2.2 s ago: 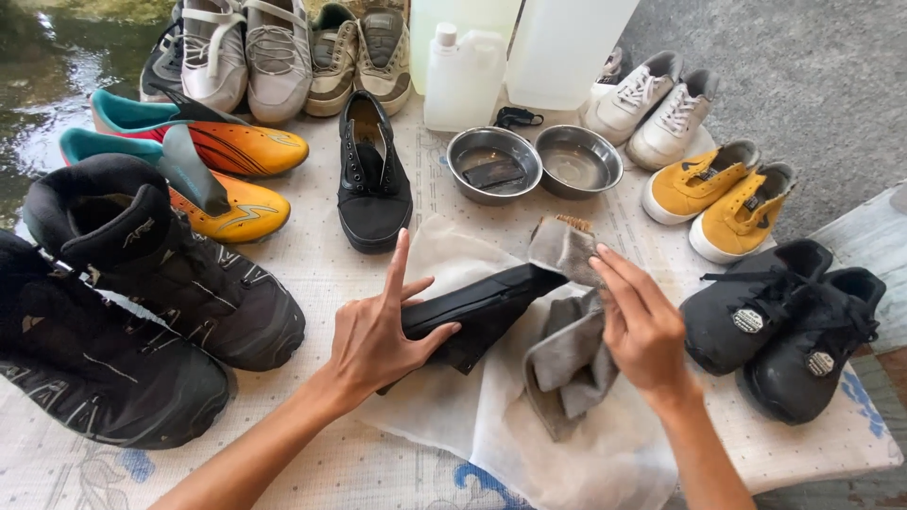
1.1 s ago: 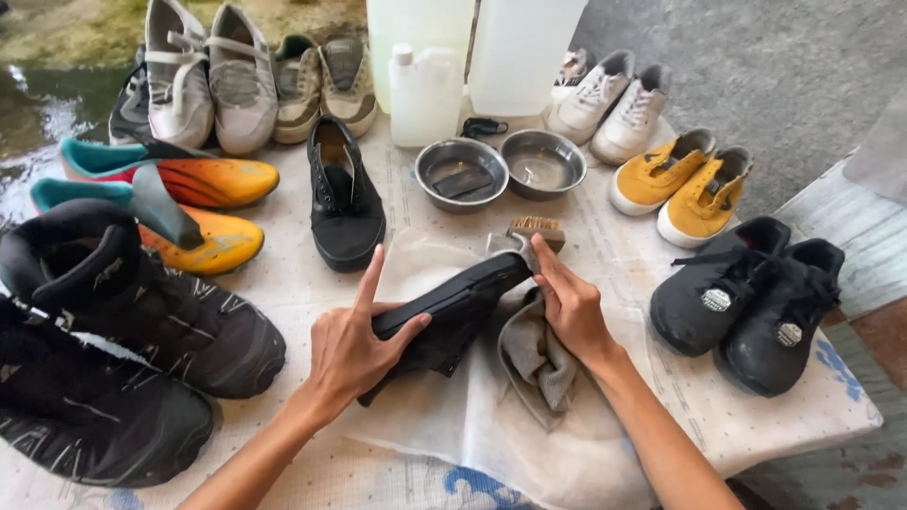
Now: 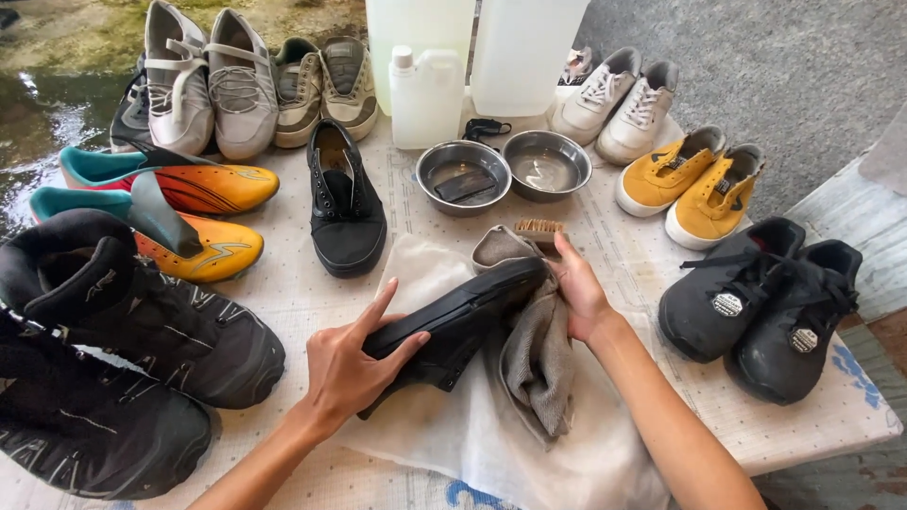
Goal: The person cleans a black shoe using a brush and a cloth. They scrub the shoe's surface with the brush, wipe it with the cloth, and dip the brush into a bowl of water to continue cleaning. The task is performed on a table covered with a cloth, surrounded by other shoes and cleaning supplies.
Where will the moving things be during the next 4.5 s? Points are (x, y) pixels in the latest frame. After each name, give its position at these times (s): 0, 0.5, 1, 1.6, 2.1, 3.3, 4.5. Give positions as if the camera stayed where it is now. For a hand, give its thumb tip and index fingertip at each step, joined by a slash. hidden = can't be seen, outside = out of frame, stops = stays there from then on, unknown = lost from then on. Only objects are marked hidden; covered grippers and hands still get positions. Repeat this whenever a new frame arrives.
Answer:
black canvas sneaker: (453, 323) (451, 323) (443, 325) (452, 322) (457, 318) (444, 330) (447, 303)
grey wiping cloth: (536, 344) (534, 344) (509, 357) (525, 359) (535, 340) (511, 382) (537, 347)
left hand: (421, 337)/(394, 276) (423, 333)/(400, 277) (425, 333)/(404, 279) (424, 330)/(403, 273) (421, 327)/(397, 275) (424, 323)/(394, 268) (401, 302)/(386, 253)
right hand: (557, 236)/(511, 258) (567, 244)/(546, 279) (524, 289)/(484, 247) (546, 251)/(513, 247) (558, 244)/(537, 247) (460, 311)/(448, 276) (567, 240)/(551, 206)

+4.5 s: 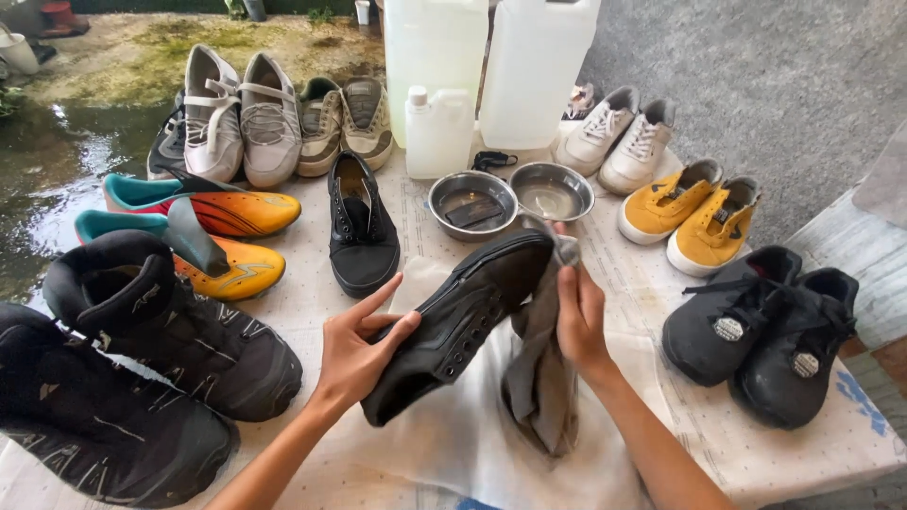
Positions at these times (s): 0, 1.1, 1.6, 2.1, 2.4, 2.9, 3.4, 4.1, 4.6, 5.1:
black canvas sneaker: (456, 320) (474, 202) (523, 253) (523, 317) (525, 338) (489, 365) (466, 338) (414, 358) (446, 350) (456, 356)
grey wiping cloth: (541, 357) (513, 382) (542, 429) (542, 429) (542, 429) (542, 429) (571, 362) (620, 335) (619, 311) (636, 278)
white sheer cloth: (485, 411) (485, 411) (485, 411) (485, 411) (485, 411) (485, 411) (485, 411) (505, 415) (516, 409) (531, 399)
left hand: (413, 318)/(400, 272) (443, 237)/(449, 217) (481, 282)/(449, 241) (441, 263)/(388, 184) (445, 392)/(457, 280) (485, 388)/(501, 305) (464, 304)/(462, 284) (404, 317)/(411, 300) (442, 306)/(451, 299) (475, 321)/(487, 296)
right hand: (569, 262)/(554, 230) (546, 392)/(551, 335) (521, 332)/(515, 299) (577, 312)/(569, 297) (583, 309)/(567, 309) (536, 317)/(522, 303) (554, 263)/(553, 280) (529, 432)/(531, 337) (551, 430)/(535, 354) (679, 215)/(677, 200)

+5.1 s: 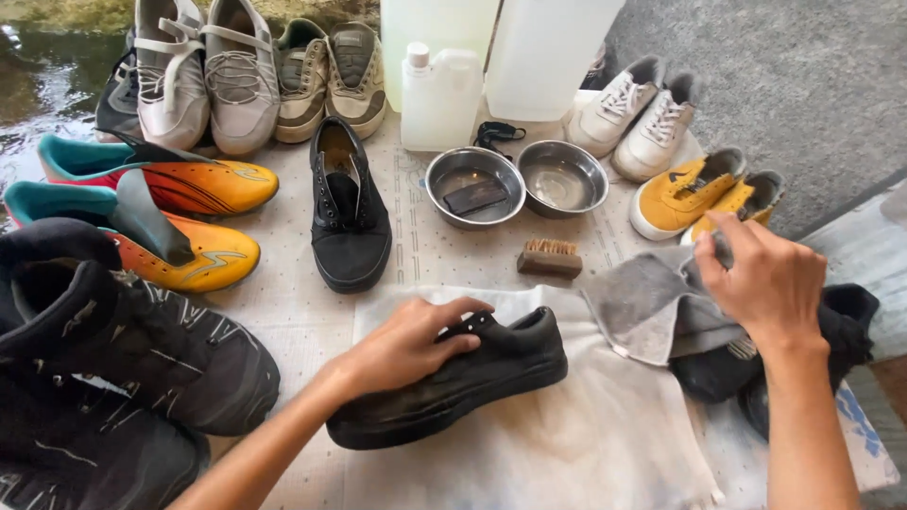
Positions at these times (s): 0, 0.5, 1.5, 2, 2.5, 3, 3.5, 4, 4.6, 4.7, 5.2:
wooden bristle brush: (548, 259) (550, 253) (589, 185) (575, 174) (567, 180) (583, 161) (574, 169) stops
right hand: (713, 233)/(713, 215) (552, 280)/(557, 240) (593, 177)/(596, 180) (572, 182)/(579, 160) (566, 187)/(574, 164) (582, 169)/(597, 149) (574, 178)/(591, 156) stops

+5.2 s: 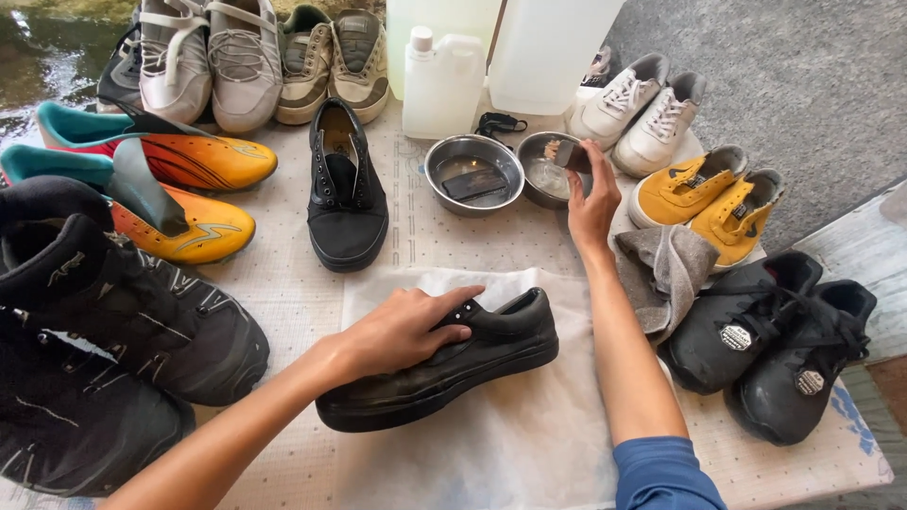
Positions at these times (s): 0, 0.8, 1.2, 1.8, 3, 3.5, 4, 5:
black canvas sneaker: (442, 363) (449, 382) (454, 380) (450, 375) (444, 363) (444, 362) (452, 382) (454, 387)
left hand: (468, 331)/(478, 290) (500, 351)/(528, 351) (517, 354)/(535, 343) (511, 343)/(528, 332) (497, 297)/(518, 295) (493, 304)/(512, 300) (516, 348)/(522, 319) (520, 336)/(530, 326)

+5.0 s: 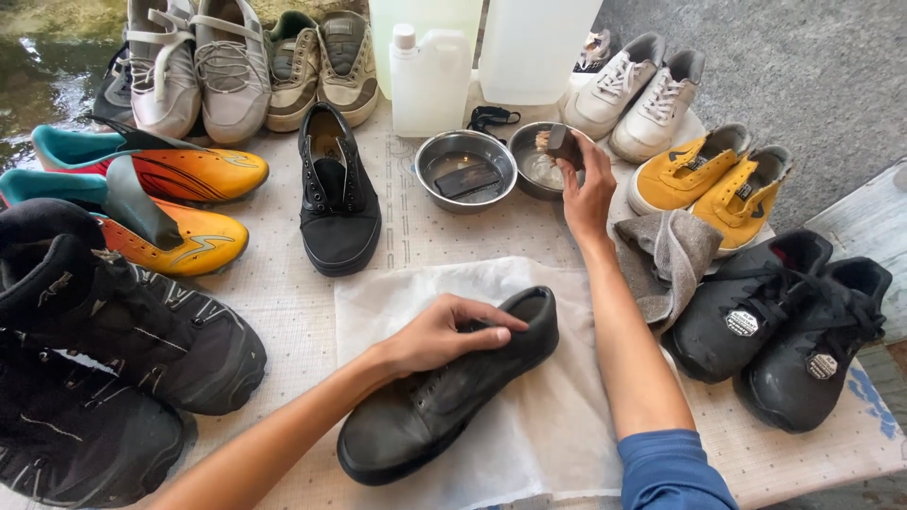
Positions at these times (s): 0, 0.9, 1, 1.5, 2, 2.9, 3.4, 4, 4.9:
black canvas sneaker: (449, 385) (454, 401) (451, 401) (453, 401) (453, 400) (453, 401) (455, 397) (436, 378) (434, 363)
wooden bristle brush: (561, 144) (596, 106) (565, 138) (614, 115) (601, 130) (581, 142) (575, 139) (585, 134) (579, 141)
left hand: (513, 332)/(525, 320) (513, 368)/(529, 355) (514, 366)/(532, 353) (511, 368)/(529, 355) (513, 369)/(531, 358) (513, 373)/(531, 365) (514, 366)/(540, 362) (502, 324)/(519, 304) (490, 298)/(507, 291)
right hand: (560, 155)/(576, 131) (590, 114)/(610, 91) (562, 146)/(577, 127) (624, 110)/(634, 108) (613, 121)/(631, 109) (559, 158)/(611, 128) (556, 144)/(607, 124) (574, 121)/(596, 123) (557, 135)/(596, 115)

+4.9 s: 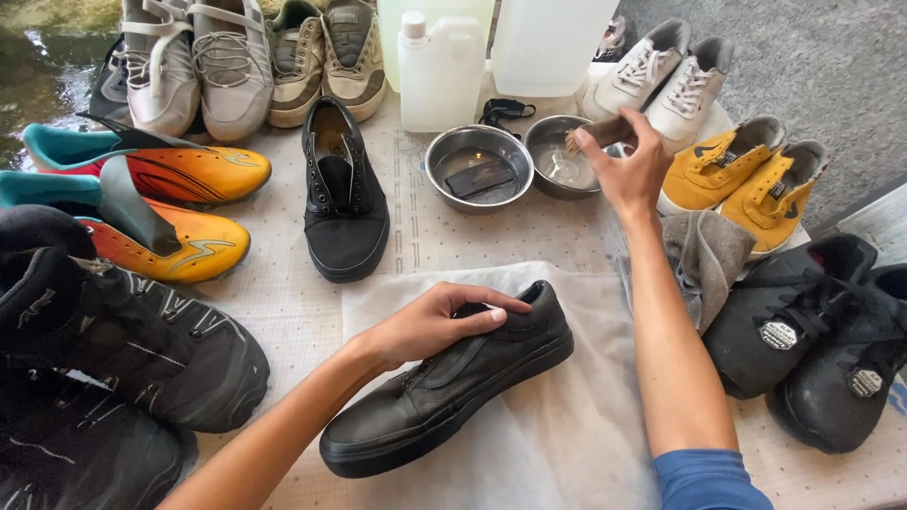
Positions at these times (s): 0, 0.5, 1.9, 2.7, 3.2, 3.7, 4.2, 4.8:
black canvas sneaker: (448, 380) (451, 382) (452, 356) (461, 347) stops
wooden bristle brush: (601, 136) (609, 136) (642, 198) (597, 256) (598, 257) (572, 272) (568, 269) (561, 268)
left hand: (508, 311)/(526, 302) (511, 315)/(530, 303) (489, 274)/(507, 262) (464, 274)/(478, 262) (478, 278)/(500, 258) (525, 275)/(494, 283) (519, 254)/(507, 281) (512, 266)/(509, 233)
right hand: (578, 131)/(620, 108) (579, 139)/(626, 110) (704, 192)/(652, 163) (642, 260)/(607, 218) (648, 255)/(596, 226) (620, 282)/(575, 238) (611, 281)/(572, 234) (567, 294)/(574, 238)

